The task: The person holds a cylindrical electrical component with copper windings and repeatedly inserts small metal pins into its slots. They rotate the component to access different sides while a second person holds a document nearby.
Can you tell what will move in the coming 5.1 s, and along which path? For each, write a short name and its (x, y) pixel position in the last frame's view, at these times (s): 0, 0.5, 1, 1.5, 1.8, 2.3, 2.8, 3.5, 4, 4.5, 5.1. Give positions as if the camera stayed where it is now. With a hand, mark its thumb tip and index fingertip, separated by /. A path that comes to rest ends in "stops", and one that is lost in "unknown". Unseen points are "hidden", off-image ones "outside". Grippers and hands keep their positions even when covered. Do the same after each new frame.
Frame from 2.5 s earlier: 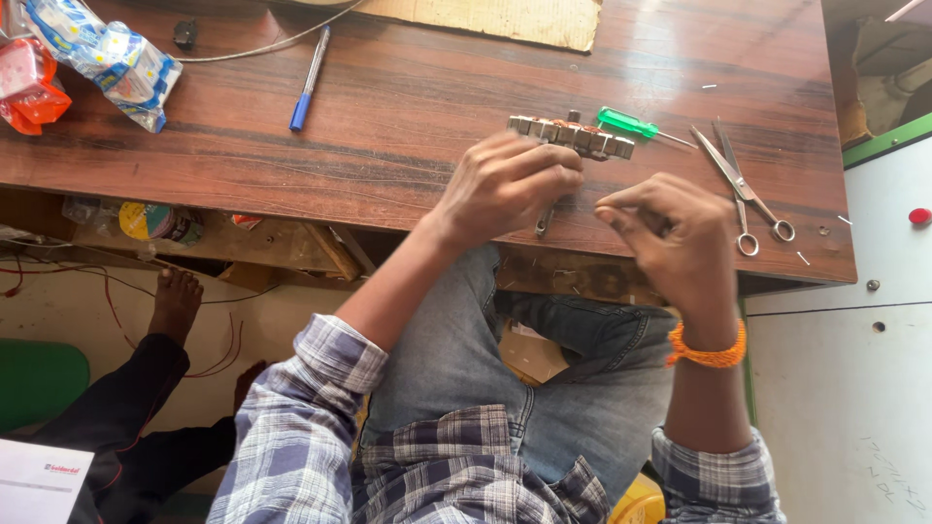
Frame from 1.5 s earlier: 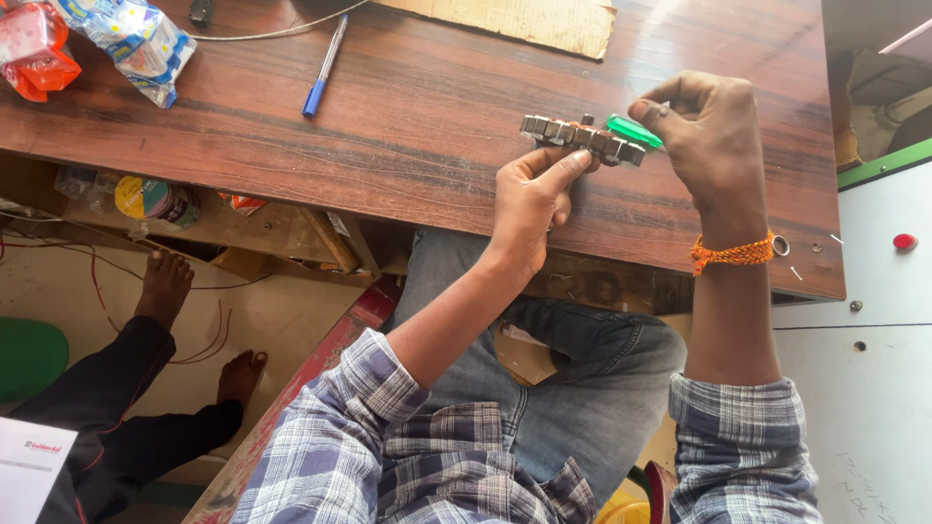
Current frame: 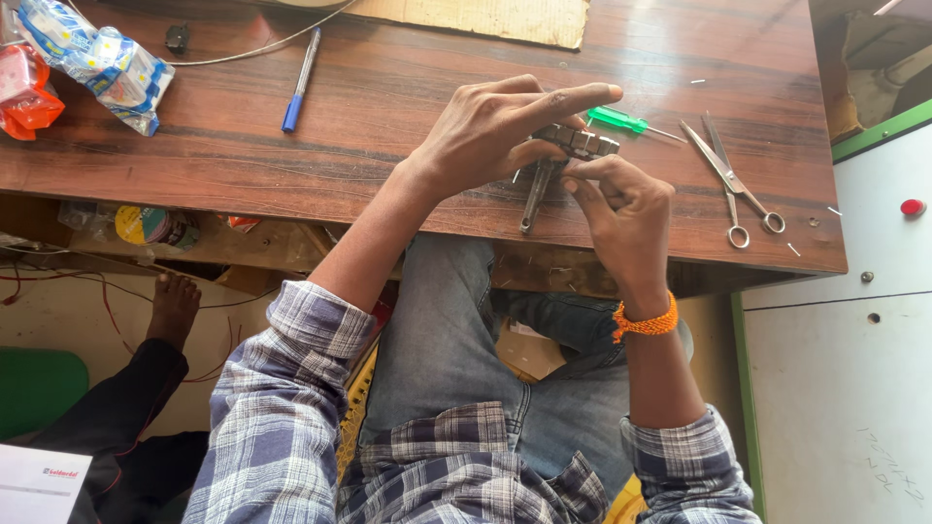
left hand: (560, 159)/(610, 83) (560, 161)/(613, 68) (547, 164)/(596, 161) (555, 177)/(551, 173) (554, 161)/(553, 166) (552, 147)/(556, 153) (566, 168)/(596, 74) (561, 157)/(587, 91) (561, 158)/(602, 85) (550, 151)/(601, 123) (546, 181)/(567, 169)
right hand: (570, 176)/(568, 173) (586, 187)/(590, 183) (565, 190)/(562, 182) (576, 145)/(584, 138) (571, 102)/(576, 97) (594, 95)/(604, 91) (622, 123)/(629, 119) (612, 166)/(610, 161) (595, 172)/(590, 163) (572, 186)/(570, 176) (566, 207)/(565, 197)

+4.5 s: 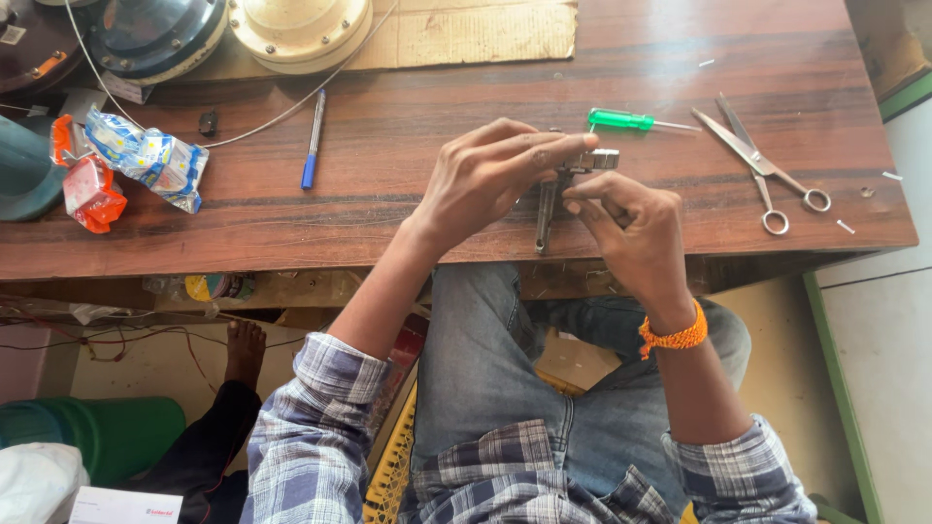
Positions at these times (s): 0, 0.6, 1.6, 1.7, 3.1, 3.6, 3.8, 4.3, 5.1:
left hand: (548, 172)/(590, 140) (547, 202)/(565, 189) (545, 183)/(548, 185) (544, 179)/(549, 181) (557, 181)/(574, 124) (555, 185)/(581, 117) (555, 182)/(583, 129) (554, 220)/(554, 211) (557, 193)/(543, 167)
right hand: (575, 203)/(572, 194) (573, 225)/(571, 215) (561, 121)/(559, 117) (564, 120)/(566, 116) (599, 177)/(604, 173) (590, 184)/(591, 179) (573, 200)/(565, 193) (589, 233)/(592, 226) (609, 114)/(616, 106)

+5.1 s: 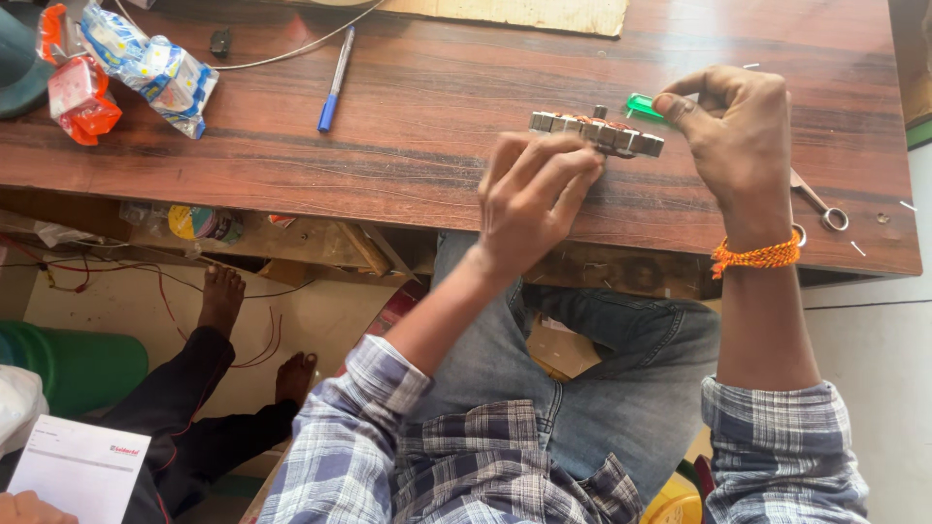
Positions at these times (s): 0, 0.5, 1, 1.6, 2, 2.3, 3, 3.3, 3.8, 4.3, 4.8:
left hand: (603, 169)/(597, 138) (606, 158)/(657, 90) (602, 157)/(644, 115) (601, 155)/(643, 120) (595, 193)/(608, 176) (596, 179)/(588, 167) (615, 168)/(607, 122) (606, 159)/(661, 72) (601, 160)/(654, 70) (593, 190)/(603, 183) (595, 171)/(595, 176)
right hand: (658, 98)/(667, 91) (682, 147)/(688, 140) (636, 174)/(636, 167) (628, 185)/(622, 174) (616, 201)/(616, 189) (632, 162)/(640, 155) (648, 104)/(652, 97) (668, 128)/(674, 121) (644, 170)/(645, 163) (610, 209)/(610, 200) (622, 102)/(624, 97)

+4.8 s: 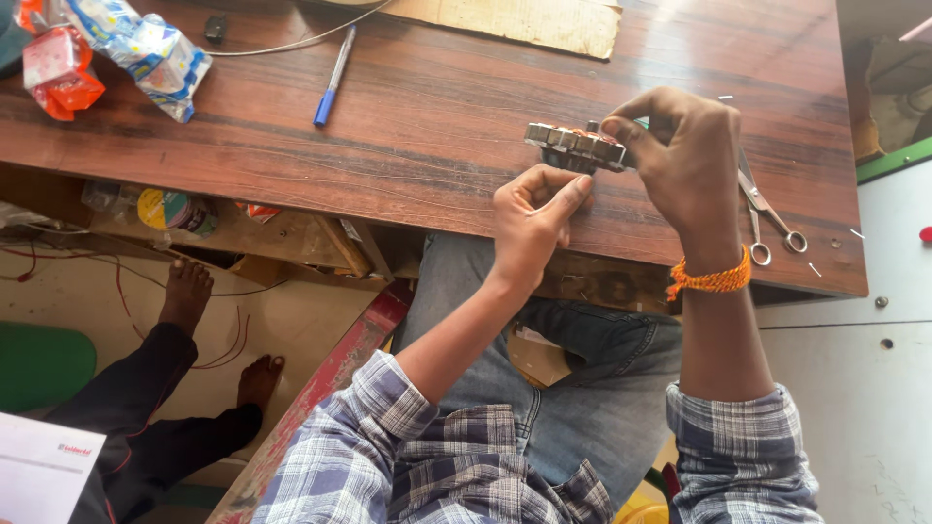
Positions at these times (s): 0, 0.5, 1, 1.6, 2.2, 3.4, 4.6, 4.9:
copper-wound fan stator with shaft: (581, 146) (588, 148) (600, 156) (595, 156) (591, 153) (588, 148) (597, 151) (599, 150)
left hand: (583, 182)/(583, 187) (596, 171)/(595, 171) (605, 180)/(665, 106) (596, 173)/(657, 109) (592, 171)/(640, 121) (590, 166)/(594, 168) (591, 173)/(639, 61) (584, 173)/(636, 66)
right hand: (612, 119)/(614, 115) (648, 113)/(655, 111) (669, 158)/(675, 152) (632, 187)/(635, 179) (612, 200)/(608, 192) (612, 113)/(616, 110) (629, 184)/(629, 185) (603, 194)/(604, 189)

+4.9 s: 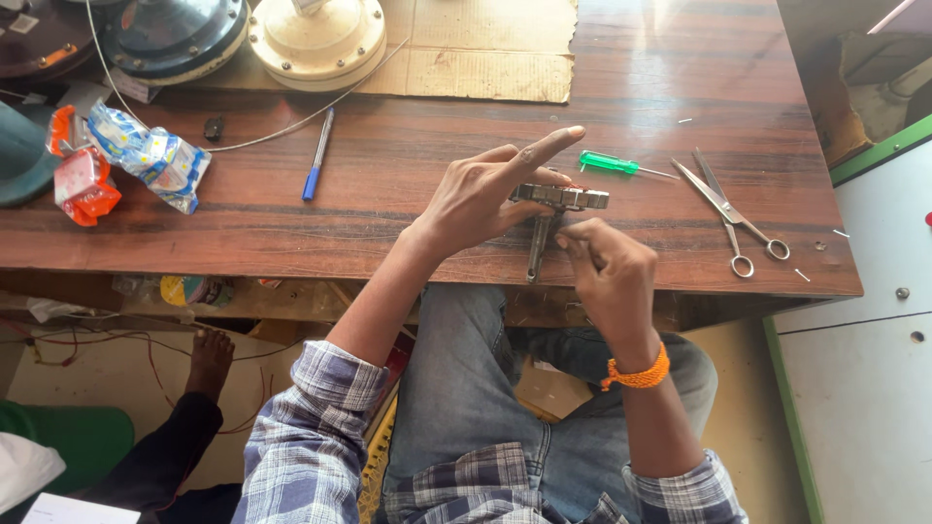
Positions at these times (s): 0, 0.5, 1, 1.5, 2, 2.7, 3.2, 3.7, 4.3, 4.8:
left hand: (547, 217)/(569, 122) (546, 210)/(577, 168) (509, 191)/(501, 172) (541, 221)/(542, 210) (491, 227)/(495, 210) (510, 286)/(514, 273) (529, 258)/(567, 224) (549, 253)/(554, 244) (544, 221)/(537, 219) (552, 217)/(562, 126)
right hand: (567, 234)/(567, 230) (565, 232)/(565, 225) (578, 234)/(575, 224) (584, 244)/(576, 224) (583, 249)/(570, 224) (577, 247)/(567, 225) (572, 252)/(567, 237) (583, 253)/(588, 246) (567, 153)/(570, 149) (614, 177)/(619, 175)

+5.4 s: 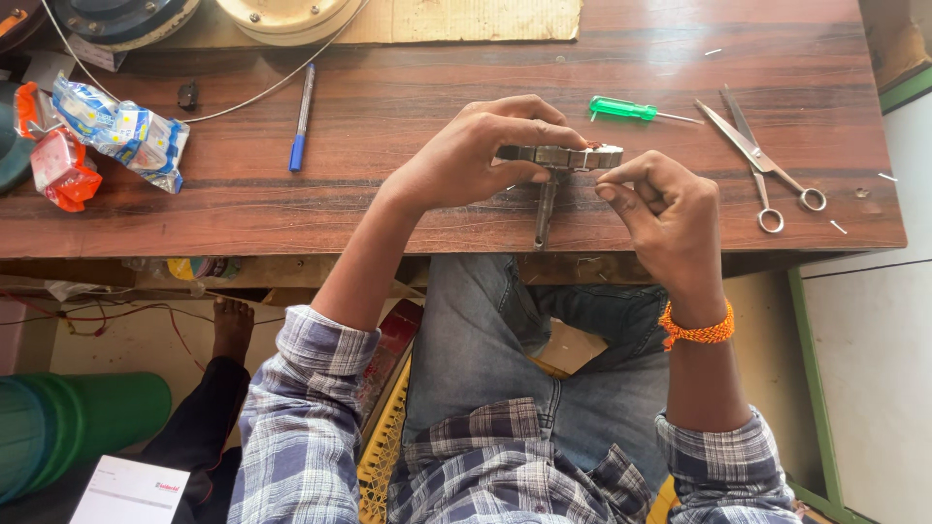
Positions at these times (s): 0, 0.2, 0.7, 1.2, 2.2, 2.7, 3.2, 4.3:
left hand: (543, 180)/(585, 141) (544, 181)/(584, 141) (547, 212)/(576, 191) (563, 208)/(555, 197) (566, 180)/(592, 94) (556, 175)/(577, 124) (558, 218)/(563, 202) (567, 181)/(589, 87)
right hand: (603, 185)/(607, 186) (604, 186)/(609, 188) (579, 216)/(573, 209) (590, 190)/(596, 181) (629, 134)/(635, 131) (581, 196)/(578, 189) (597, 230)/(597, 220) (639, 152)/(644, 149)

